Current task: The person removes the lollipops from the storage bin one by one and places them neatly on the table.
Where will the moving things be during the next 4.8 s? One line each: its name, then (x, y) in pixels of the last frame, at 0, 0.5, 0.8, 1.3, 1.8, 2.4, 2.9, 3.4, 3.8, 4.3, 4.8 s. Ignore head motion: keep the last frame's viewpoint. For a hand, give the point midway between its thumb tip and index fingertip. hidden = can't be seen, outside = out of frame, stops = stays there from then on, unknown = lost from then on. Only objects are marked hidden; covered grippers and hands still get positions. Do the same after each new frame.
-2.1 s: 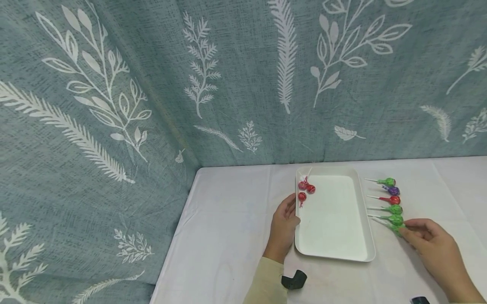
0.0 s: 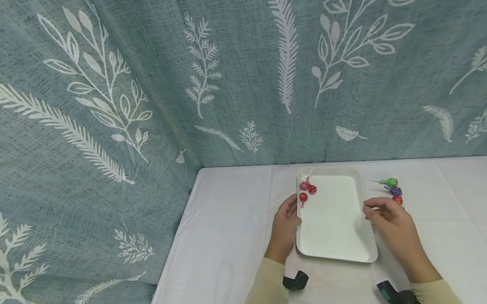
right hand: (351, 203) (331, 200) (322, 196) (305, 192) (291, 189) (287, 192) (290, 198) (289, 200) (290, 202) (290, 203) (295, 198)

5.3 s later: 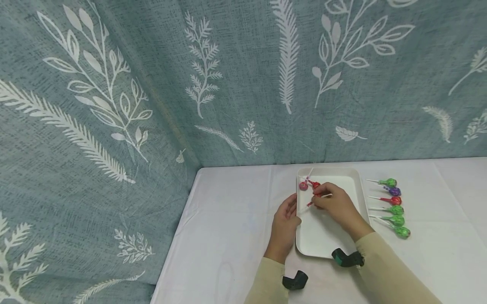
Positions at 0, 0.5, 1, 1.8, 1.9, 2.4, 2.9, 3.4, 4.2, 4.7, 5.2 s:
red lollipop: (313, 201) (318, 199) (322, 200) (328, 204) (330, 204) (339, 205) (354, 209) (368, 217) (392, 228) (421, 233) (429, 246)
right hand: (302, 195) (306, 195) (310, 195) (315, 200) (317, 200) (325, 203) (339, 207) (354, 214) (376, 225) (404, 228) (409, 237)

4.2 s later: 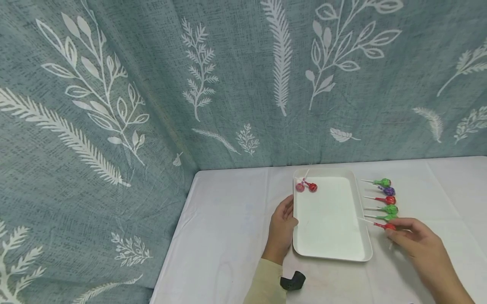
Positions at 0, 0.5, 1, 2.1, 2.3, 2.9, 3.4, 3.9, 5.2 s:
red lollipop: (387, 226) (415, 230) (424, 243) (399, 235) (401, 237) (395, 237) stops
right hand: (372, 223) (399, 226) (404, 235) (384, 229) (389, 230) (386, 230) (392, 226) (379, 216) (324, 194)

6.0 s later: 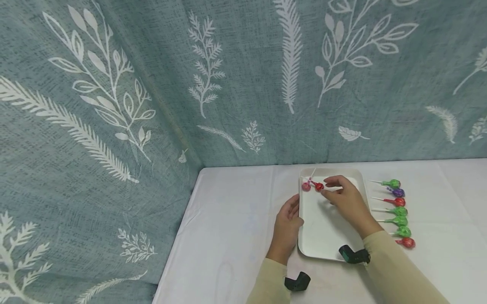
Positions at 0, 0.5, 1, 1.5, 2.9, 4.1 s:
red lollipop: (317, 186) (318, 185) (318, 186) (316, 189) (315, 192) (326, 196)
right hand: (311, 184) (307, 183) (307, 186) (306, 189) (303, 193) (312, 195)

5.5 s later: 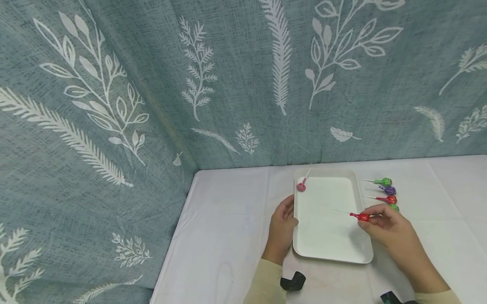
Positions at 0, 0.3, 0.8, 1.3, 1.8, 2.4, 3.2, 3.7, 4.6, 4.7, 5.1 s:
red lollipop: (361, 217) (376, 217) (398, 221) (411, 236) (407, 244) (399, 247) stops
right hand: (347, 215) (360, 215) (381, 219) (395, 229) (395, 239) (388, 241) (392, 241) (390, 244) (393, 233) (391, 228) (375, 220)

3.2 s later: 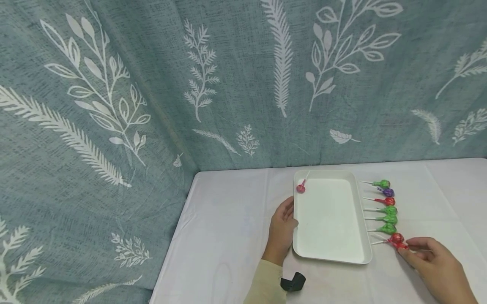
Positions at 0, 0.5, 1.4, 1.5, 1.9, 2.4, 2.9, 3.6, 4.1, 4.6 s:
right hand: (389, 243) (388, 245) (390, 234) (388, 230) (373, 222) (357, 214) (344, 204) (323, 193) (309, 193) (300, 187)

